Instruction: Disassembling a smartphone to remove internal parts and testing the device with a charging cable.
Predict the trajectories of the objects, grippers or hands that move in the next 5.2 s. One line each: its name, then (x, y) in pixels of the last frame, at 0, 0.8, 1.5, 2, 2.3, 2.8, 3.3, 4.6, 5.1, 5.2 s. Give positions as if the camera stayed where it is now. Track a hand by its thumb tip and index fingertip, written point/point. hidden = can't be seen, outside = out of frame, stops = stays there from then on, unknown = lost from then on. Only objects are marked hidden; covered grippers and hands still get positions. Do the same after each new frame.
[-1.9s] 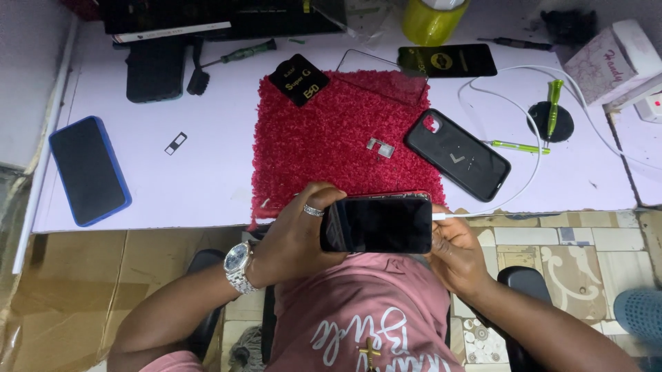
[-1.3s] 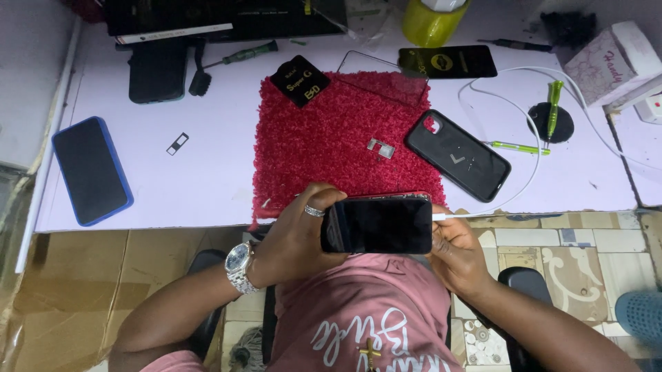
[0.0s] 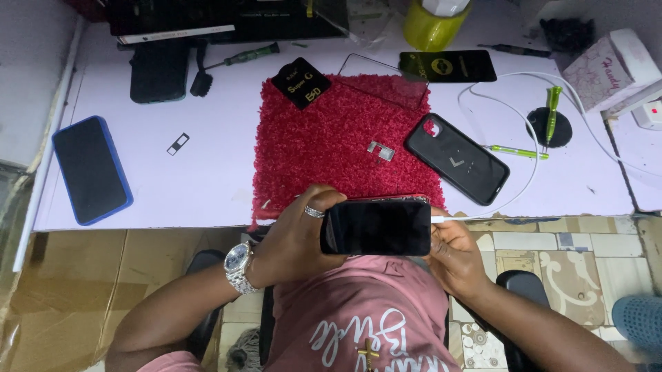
red smartphone with loose screen: (374, 226) (374, 226) (371, 215) (365, 217) (364, 215) (364, 211) (361, 205) (353, 194) stops
left hand: (345, 249)/(346, 198) (346, 247)/(347, 197) (354, 253)/(350, 181) (343, 225)/(340, 185) (339, 209)/(334, 171) (322, 187)/(329, 168) (318, 178)/(322, 157) (313, 170)/(322, 149) stops
right hand: (432, 240)/(418, 211) (428, 238)/(414, 210) (432, 234)/(419, 208) (421, 228)/(409, 206) (420, 228)/(423, 189) (415, 240)/(442, 189) (386, 271)/(431, 214) (376, 285)/(373, 278) (349, 254)/(359, 210) (344, 246)/(351, 202)

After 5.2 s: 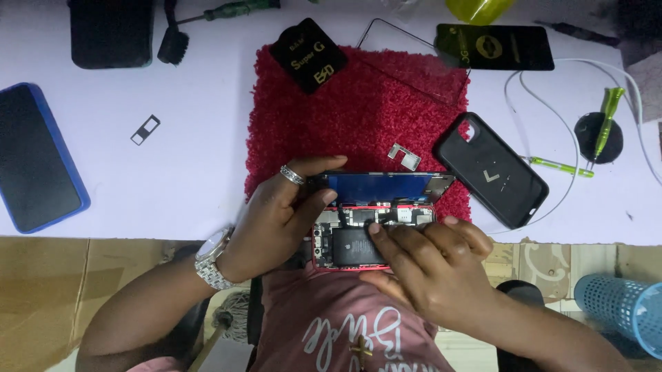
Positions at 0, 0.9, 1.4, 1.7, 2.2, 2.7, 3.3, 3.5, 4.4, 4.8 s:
left hand: (331, 193)/(340, 163) (315, 186)/(341, 157) (325, 192)/(342, 164) stops
right hand: (358, 278)/(373, 231) (363, 266)/(365, 228) (366, 271)/(389, 217) (374, 270)/(386, 220) (371, 270)/(381, 218) (424, 274)/(440, 250) (443, 238)/(459, 238) (445, 237)/(456, 239) (442, 236)/(441, 229) (442, 237)/(445, 236)

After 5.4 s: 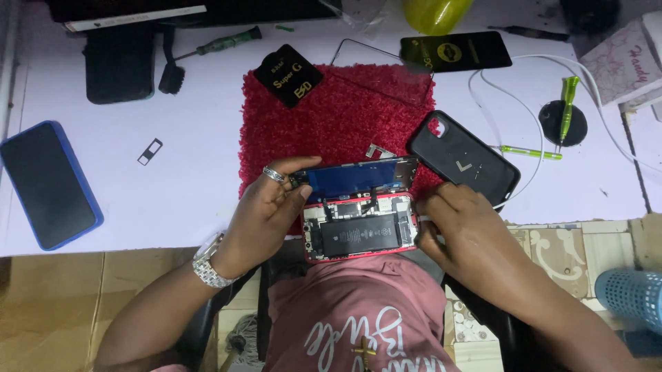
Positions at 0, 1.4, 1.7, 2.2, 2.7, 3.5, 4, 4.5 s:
red smartphone with loose screen: (360, 216) (351, 222) (349, 223) (349, 222) (350, 221) (347, 221) (344, 219) (341, 219)
white charging cable: (534, 119) (589, 46) (587, 75) (556, 98) stops
left hand: (307, 189)/(317, 163) (284, 184)/(311, 163) (283, 184)/(311, 163) (277, 181)/(307, 157) (275, 174)/(304, 156) (255, 179)/(308, 159) (258, 176)/(306, 156) (256, 178)/(302, 155)
right hand: (425, 227)/(420, 217) (509, 172)/(506, 162) (508, 170)/(501, 161) (380, 284)/(399, 254) (369, 264)/(356, 252) stops

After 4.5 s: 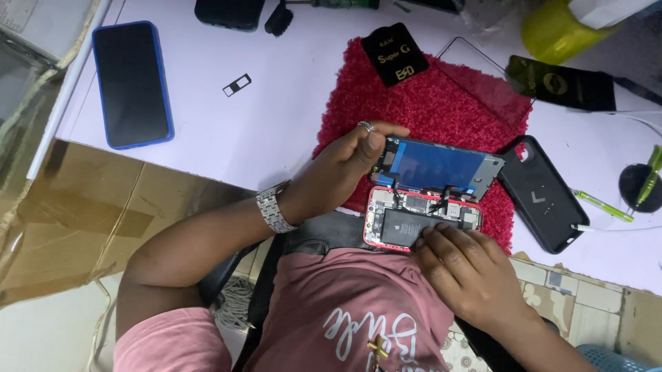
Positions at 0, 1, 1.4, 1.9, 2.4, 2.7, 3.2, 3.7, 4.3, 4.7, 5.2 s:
red smartphone with loose screen: (425, 207) (417, 204) (418, 204) (422, 206) (425, 206) (432, 205) (449, 188) (437, 200) (436, 208) stops
left hand: (378, 138)/(407, 132) (372, 140)/(398, 155) (385, 147)/(408, 134) (386, 151)/(409, 135) (394, 155)/(416, 144) (396, 158)/(417, 146) (388, 157)/(421, 162) (381, 155)/(410, 153) (381, 161)/(413, 163) (378, 158)/(409, 164) (377, 158)/(407, 166)
right hand: (424, 259)/(421, 246) (411, 253)/(417, 245) (421, 253)/(417, 243) (423, 254)/(419, 244) (449, 260)/(440, 226) (465, 251)/(467, 232) (492, 199)/(497, 189) (505, 196)/(491, 177) (516, 211)/(485, 190) stops

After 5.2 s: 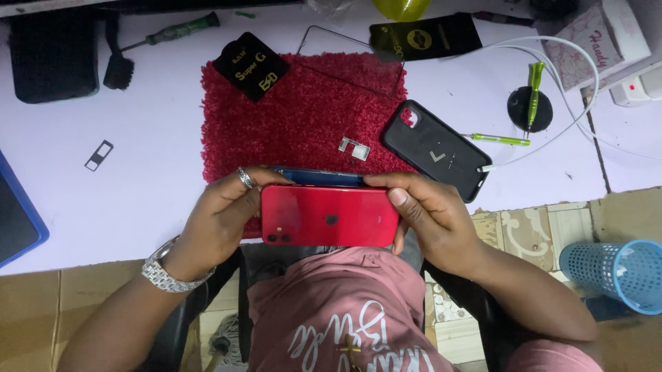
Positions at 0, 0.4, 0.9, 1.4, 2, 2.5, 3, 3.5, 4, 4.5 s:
red smartphone with loose screen: (330, 214) (330, 213) (331, 212) (318, 202) (319, 225) (328, 243) (324, 238) (326, 245) (332, 251) (304, 273)
left hand: (260, 188)/(292, 184) (261, 188)/(294, 183) (259, 190)/(293, 180) (253, 185)/(281, 178) (265, 206)/(304, 208) (261, 233)/(285, 209) (287, 313)/(300, 303) outside (333, 298)/(331, 260) (311, 285)/(278, 247)
right hand: (400, 192)/(370, 182) (399, 190)/(370, 180) (399, 191)/(373, 181) (379, 224)/(365, 207) (374, 249)/(364, 242) (370, 253)/(359, 248) (364, 264)/(364, 262) (377, 266)/(366, 265) (371, 282)/(368, 277) (334, 365)/(333, 347)

